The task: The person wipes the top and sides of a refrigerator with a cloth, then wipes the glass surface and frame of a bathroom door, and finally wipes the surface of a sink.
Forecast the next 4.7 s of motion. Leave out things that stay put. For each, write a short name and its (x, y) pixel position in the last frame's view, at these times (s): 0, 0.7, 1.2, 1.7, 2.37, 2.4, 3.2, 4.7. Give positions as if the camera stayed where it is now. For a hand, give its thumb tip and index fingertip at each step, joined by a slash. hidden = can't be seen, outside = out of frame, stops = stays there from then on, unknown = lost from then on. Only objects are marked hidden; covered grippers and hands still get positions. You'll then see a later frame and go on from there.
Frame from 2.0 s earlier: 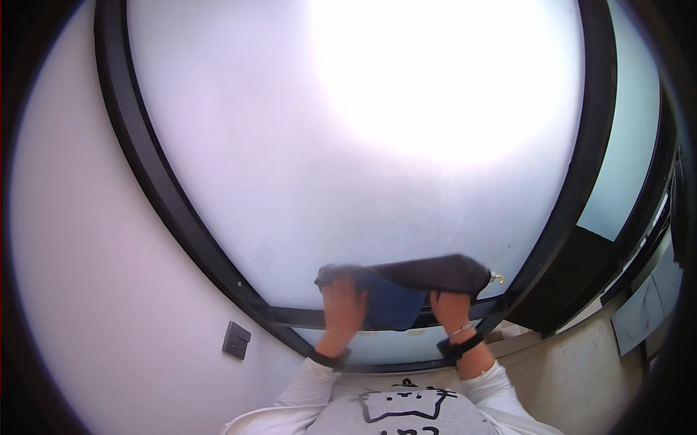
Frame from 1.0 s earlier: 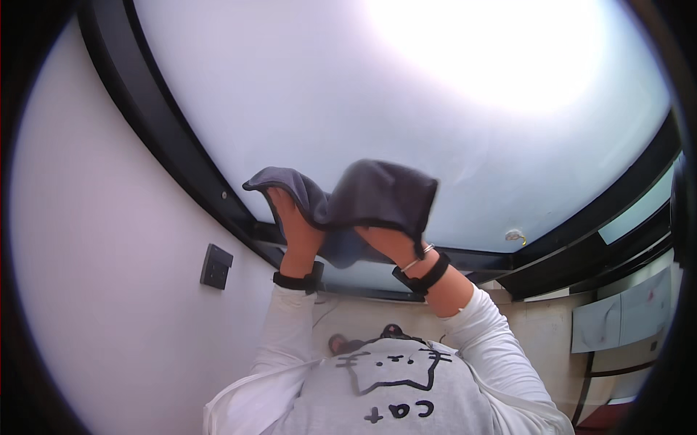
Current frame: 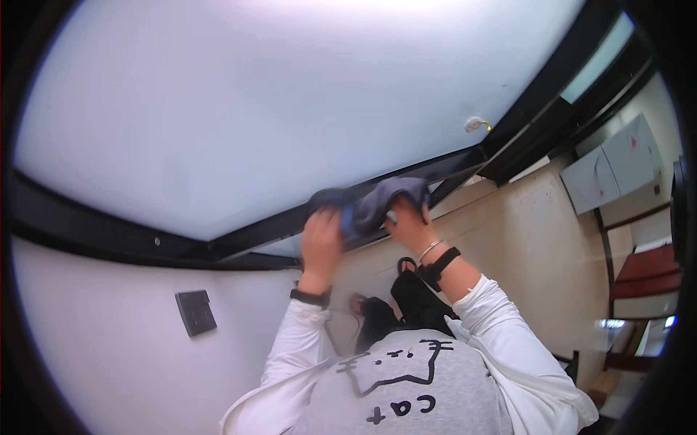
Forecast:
gray and blue cleaning cloth: (368, 209) (424, 180) (473, 163) (502, 108) (508, 103) (507, 103) (500, 105) (501, 116)
left hand: (330, 225)/(335, 208) (391, 198)/(398, 183) (439, 184)/(441, 168) (497, 135)/(485, 112) (506, 134)/(513, 115) (504, 134)/(510, 115) (515, 113)/(512, 98) (491, 124)/(486, 111)
right hand: (385, 216)/(390, 196) (435, 183)/(436, 177) (477, 178)/(474, 157) (520, 130)/(512, 98) (510, 128)/(508, 89) (512, 126)/(506, 88) (493, 108)/(480, 95) (513, 119)/(509, 101)

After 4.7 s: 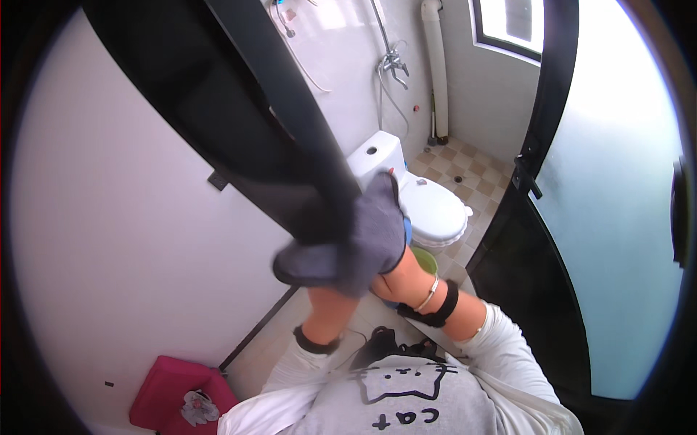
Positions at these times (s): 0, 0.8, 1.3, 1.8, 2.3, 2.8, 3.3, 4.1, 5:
gray and blue cleaning cloth: (355, 248) (370, 265) (517, 369) hidden hidden hidden hidden hidden hidden
left hand: (362, 252)/(351, 231) (350, 277)/(373, 259) (487, 346)/(508, 338) unknown
right hand: (360, 262)/(352, 236) (372, 289)/(372, 269) (522, 394)/(542, 382) unknown

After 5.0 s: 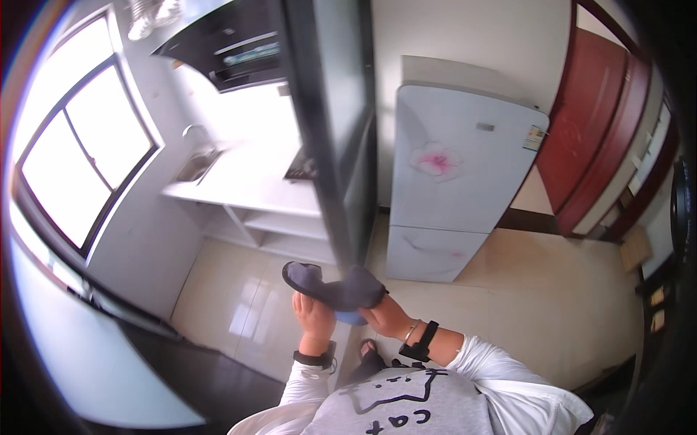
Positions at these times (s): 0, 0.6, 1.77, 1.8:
gray and blue cleaning cloth: (338, 294) (444, 175) (480, 169) (480, 174)
left hand: (325, 295)/(323, 278) (422, 176)/(424, 158) (447, 170)/(448, 159) (448, 177)/(451, 168)
right hand: (361, 307)/(353, 291) (458, 183)/(466, 171) (489, 162)/(490, 154) (482, 170)/(481, 162)

